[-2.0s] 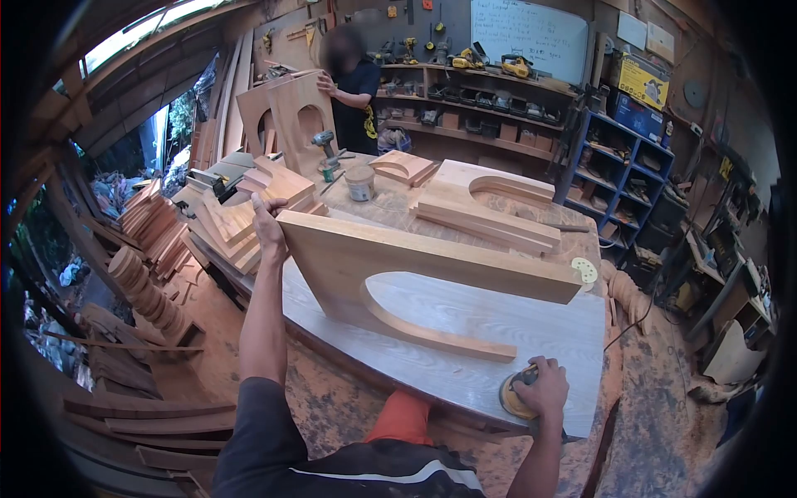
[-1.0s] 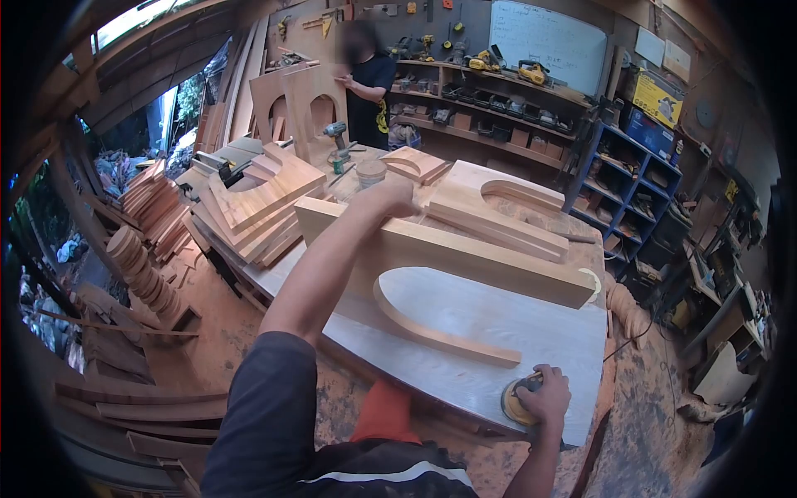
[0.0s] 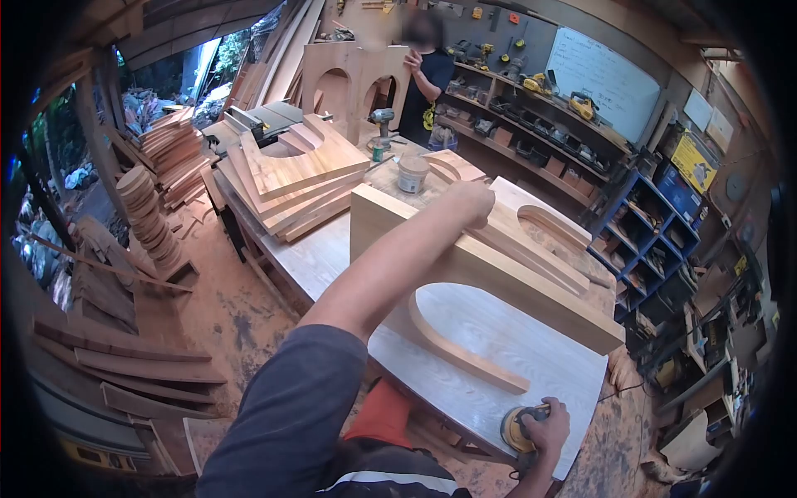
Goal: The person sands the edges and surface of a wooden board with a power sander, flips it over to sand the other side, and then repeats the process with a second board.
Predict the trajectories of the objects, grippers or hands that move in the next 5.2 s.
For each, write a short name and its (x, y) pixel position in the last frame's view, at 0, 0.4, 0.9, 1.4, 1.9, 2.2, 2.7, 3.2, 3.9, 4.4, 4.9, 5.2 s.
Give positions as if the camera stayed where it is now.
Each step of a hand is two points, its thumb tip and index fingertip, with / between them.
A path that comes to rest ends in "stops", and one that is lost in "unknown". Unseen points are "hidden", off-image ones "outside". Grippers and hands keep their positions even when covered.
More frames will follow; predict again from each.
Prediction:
left hand: (473, 218)/(475, 210) (471, 220)/(475, 212) (471, 219)/(475, 210) (472, 224)/(467, 214) (468, 227)/(466, 216) stops

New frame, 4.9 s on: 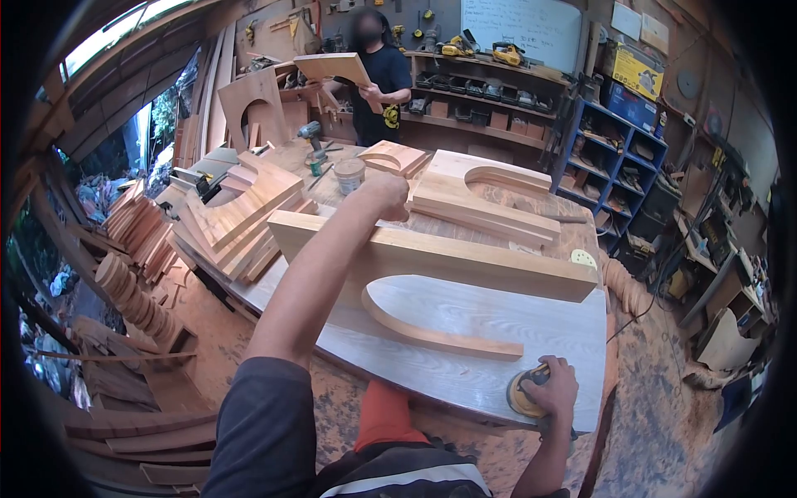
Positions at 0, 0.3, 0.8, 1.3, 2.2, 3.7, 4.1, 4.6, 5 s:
wooden board with arched cutout: (398, 261) (398, 262) (397, 265) (398, 263) (397, 264) (396, 265) (396, 263) (384, 272) (384, 258)
left hand: (401, 217)/(395, 205) (400, 218)/(394, 205) (400, 220)/(394, 207) (398, 221)/(392, 207) (399, 222)/(394, 205) (398, 221)/(397, 206) (403, 214)/(396, 205) (379, 259)/(355, 239) (326, 210)/(310, 217)

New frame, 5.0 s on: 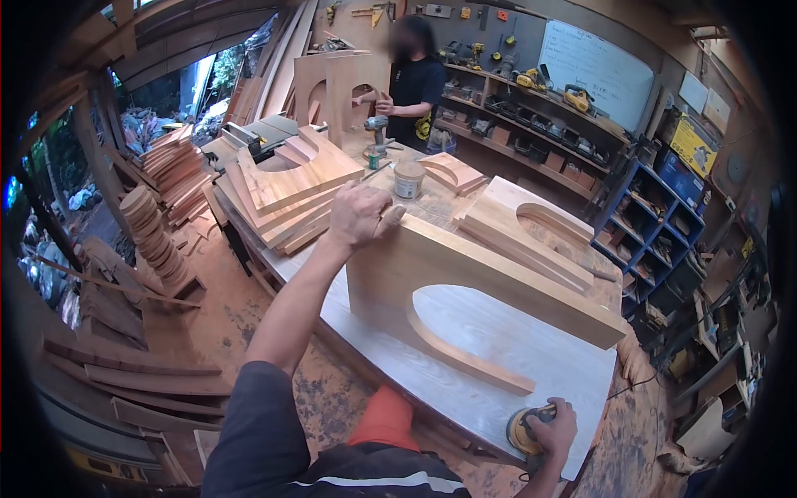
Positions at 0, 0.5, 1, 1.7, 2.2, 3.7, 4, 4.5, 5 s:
wooden board with arched cutout: (446, 270) (432, 271) (408, 273) (425, 272) (414, 272) (422, 271) (425, 270) (424, 270) (433, 270)

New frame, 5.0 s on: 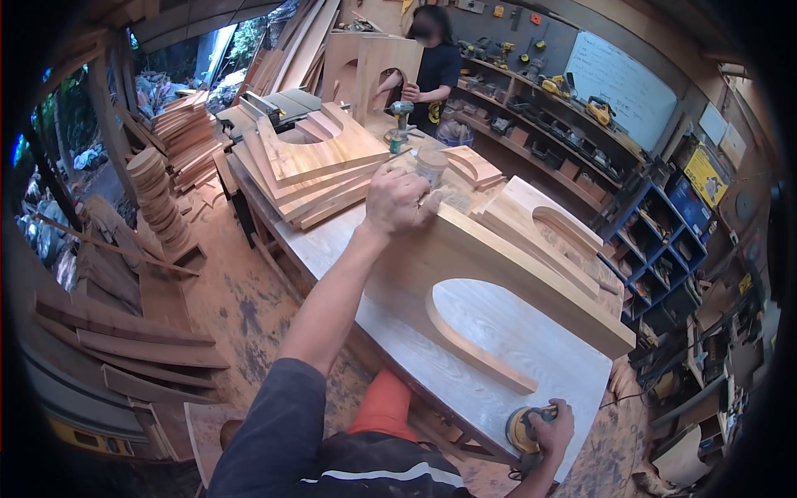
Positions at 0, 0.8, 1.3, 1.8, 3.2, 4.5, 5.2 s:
yellow and black orbital sander: (528, 428) (527, 430) (525, 432) (526, 432) (531, 427) (505, 363) (461, 327)
wooden board with arched cutout: (468, 261) (459, 261) (449, 260) (448, 260) (486, 263) (498, 277) (497, 269)
right hand: (533, 419)/(552, 405) (532, 419)/(552, 405) (530, 419)/(550, 405) (531, 418)/(550, 405) (534, 426)/(553, 404) (510, 370)/(525, 346) (459, 337)/(471, 311)

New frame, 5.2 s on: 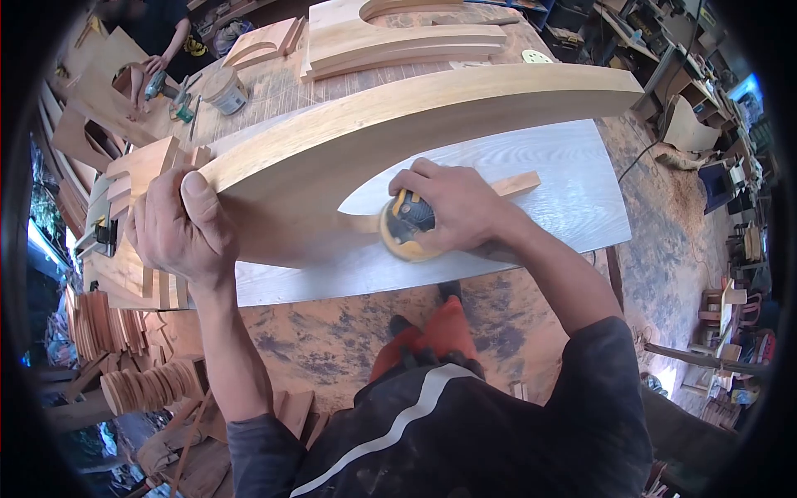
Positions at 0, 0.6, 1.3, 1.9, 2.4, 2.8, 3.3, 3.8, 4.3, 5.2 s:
yellow and black orbital sander: (412, 224) (401, 211) (396, 216) (389, 218) (394, 217) (385, 226) stops
wooden board with arched cutout: (380, 139) (380, 143) (369, 148) (363, 152) (359, 155) (352, 161) (365, 156) (375, 153) (379, 154) (360, 160)
left hand: (197, 165)/(195, 167) (188, 173)/(192, 176) (186, 180)/(189, 178) (184, 185)/(189, 187) (182, 188)/(187, 187) (188, 191)/(185, 190) (182, 194)/(185, 189) (176, 202)/(182, 194) stops
right hand: (423, 238)/(403, 192) (413, 222)/(394, 176) (407, 228)/(387, 178) (403, 230)/(376, 180) (407, 231)/(386, 184) (400, 232)/(382, 186) (399, 237)/(380, 184) (396, 235)/(377, 181) (395, 234)/(375, 184) (395, 238)/(370, 183)

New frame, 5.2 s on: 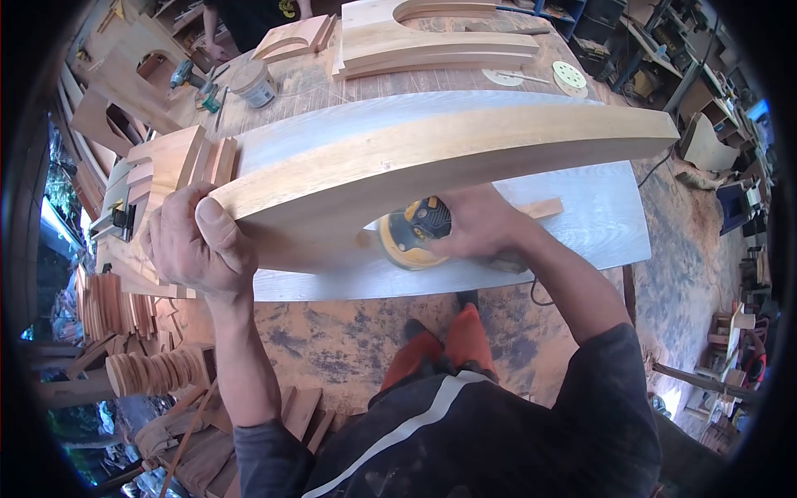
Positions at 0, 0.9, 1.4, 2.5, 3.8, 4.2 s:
yellow and black orbital sander: (417, 230) (408, 236) (410, 240) (407, 244) (447, 305) (551, 283)
wooden board with arched cutout: (408, 166) (403, 172) (393, 176) (377, 193) (327, 209) (347, 205)
left hand: (207, 194)/(212, 185) (208, 197)/(210, 190) (201, 200)/(207, 196) (208, 195)/(207, 199) (204, 195)/(199, 203) (200, 196)/(197, 203)
right hand: (430, 246)/(409, 188) (426, 247)/(407, 192) (428, 255)/(403, 204) (423, 261)/(400, 210) (467, 320)/(442, 288) (555, 302)/(549, 268)

